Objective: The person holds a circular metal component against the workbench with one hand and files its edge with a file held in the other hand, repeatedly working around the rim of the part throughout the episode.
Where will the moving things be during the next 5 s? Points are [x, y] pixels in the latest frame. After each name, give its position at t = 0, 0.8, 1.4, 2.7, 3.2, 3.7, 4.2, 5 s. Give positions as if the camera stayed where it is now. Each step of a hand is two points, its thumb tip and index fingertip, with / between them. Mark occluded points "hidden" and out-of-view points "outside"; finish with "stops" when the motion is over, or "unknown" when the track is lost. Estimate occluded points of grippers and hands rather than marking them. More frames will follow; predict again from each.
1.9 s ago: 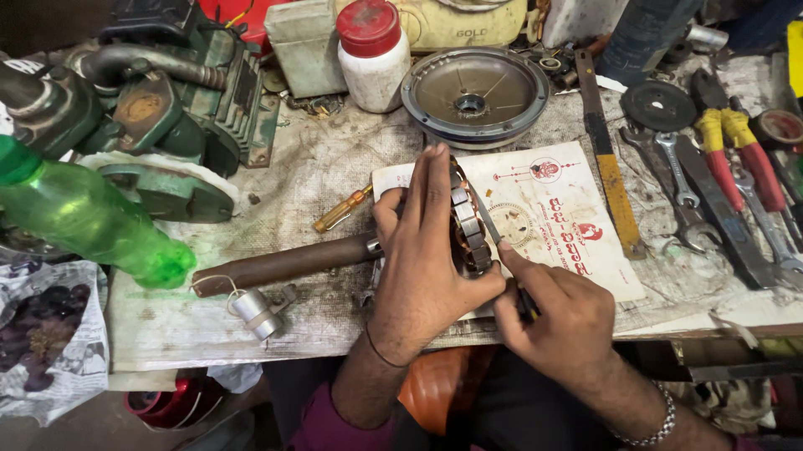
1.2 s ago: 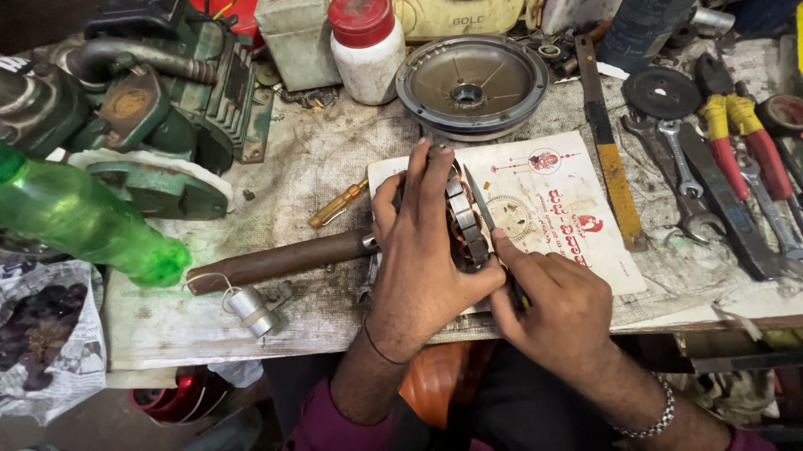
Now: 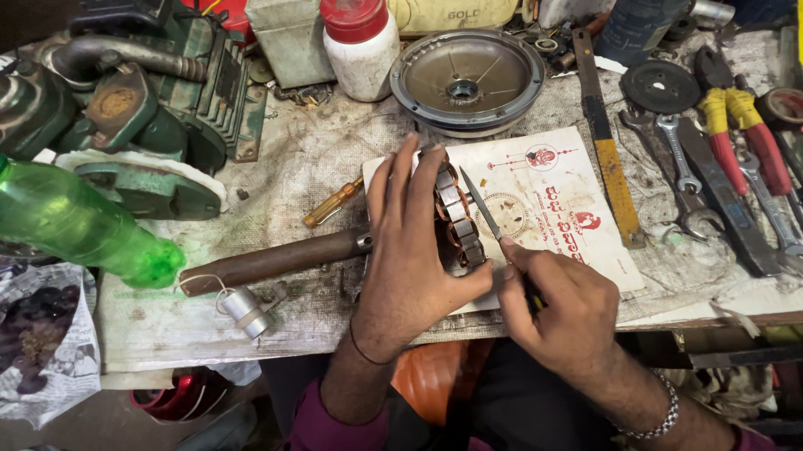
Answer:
left hand: [490, 267]/[434, 149] [498, 261]/[433, 145] [491, 259]/[434, 146] [488, 260]/[431, 140] [490, 267]/[452, 149] [494, 265]/[443, 148] [490, 272]/[444, 150] [485, 265]/[434, 145]

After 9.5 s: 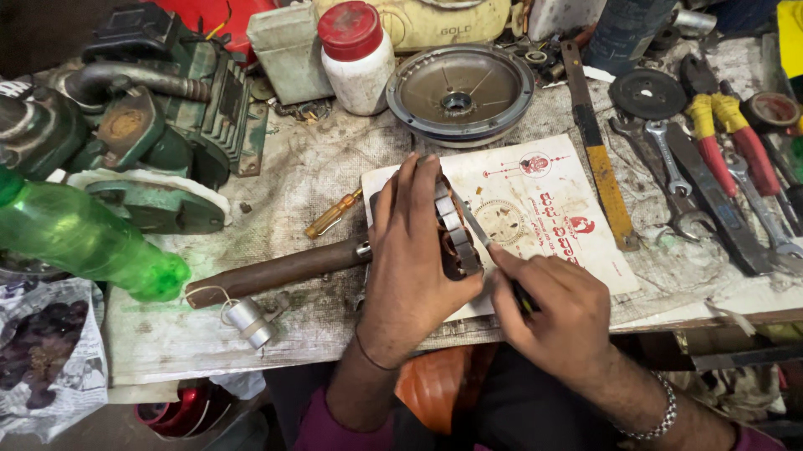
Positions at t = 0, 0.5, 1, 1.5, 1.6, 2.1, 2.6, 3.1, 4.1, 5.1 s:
right hand: [500, 278]/[497, 247] [501, 281]/[499, 254] [501, 279]/[500, 252] [500, 286]/[496, 251] [500, 286]/[496, 256] [501, 279]/[499, 254] [498, 272]/[497, 242] [498, 284]/[491, 245] [515, 289]/[499, 251] [508, 292]/[494, 246]

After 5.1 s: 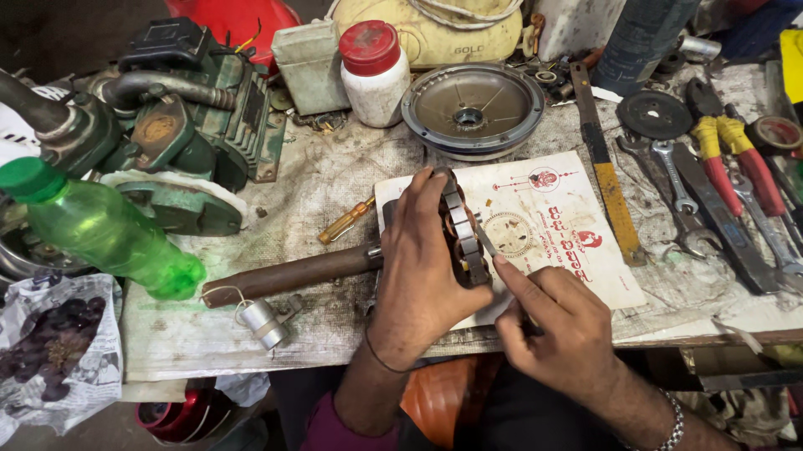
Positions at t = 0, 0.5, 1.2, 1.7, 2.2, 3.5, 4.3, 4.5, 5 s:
metal file with black and yellow handle: [497, 258] [493, 270] [498, 259] [508, 274] [510, 278] [504, 267] stops
right hand: [515, 304]/[502, 257] [505, 305]/[500, 270] [506, 302]/[502, 265] [521, 307]/[511, 276] [523, 312]/[512, 281] [522, 308]/[513, 278] [517, 302]/[511, 273] [519, 302]/[511, 274] [522, 295]/[514, 267]

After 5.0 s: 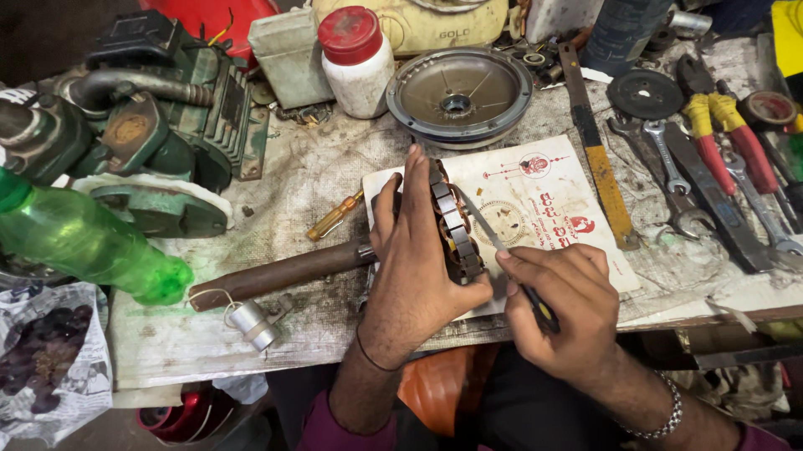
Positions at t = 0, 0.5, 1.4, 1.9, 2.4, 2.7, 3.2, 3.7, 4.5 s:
left hand: [488, 281]/[418, 154] [490, 278]/[420, 154] [488, 279]/[426, 156] [486, 282]/[421, 155] [489, 280]/[417, 155] [487, 273]/[434, 159] [485, 275]/[429, 156] [483, 273]/[432, 162] [496, 264]/[432, 159]

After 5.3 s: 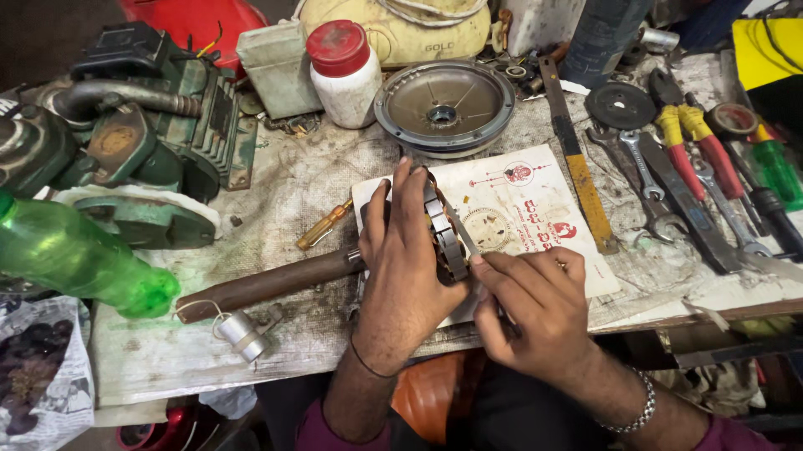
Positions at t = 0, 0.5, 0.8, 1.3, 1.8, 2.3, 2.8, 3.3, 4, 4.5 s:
metal file with black and yellow handle: [476, 256] [477, 253] [478, 256] [479, 253] [478, 255] [479, 260] [487, 277] [491, 285] [478, 259] [482, 259]
right hand: [493, 299]/[485, 265] [497, 299]/[488, 264] [494, 298]/[487, 266] [496, 294]/[486, 265] [494, 295]/[486, 265] [494, 297]/[486, 265] [500, 312]/[486, 279] [510, 320]/[493, 288] [497, 295]/[487, 268] [497, 293]/[489, 263]

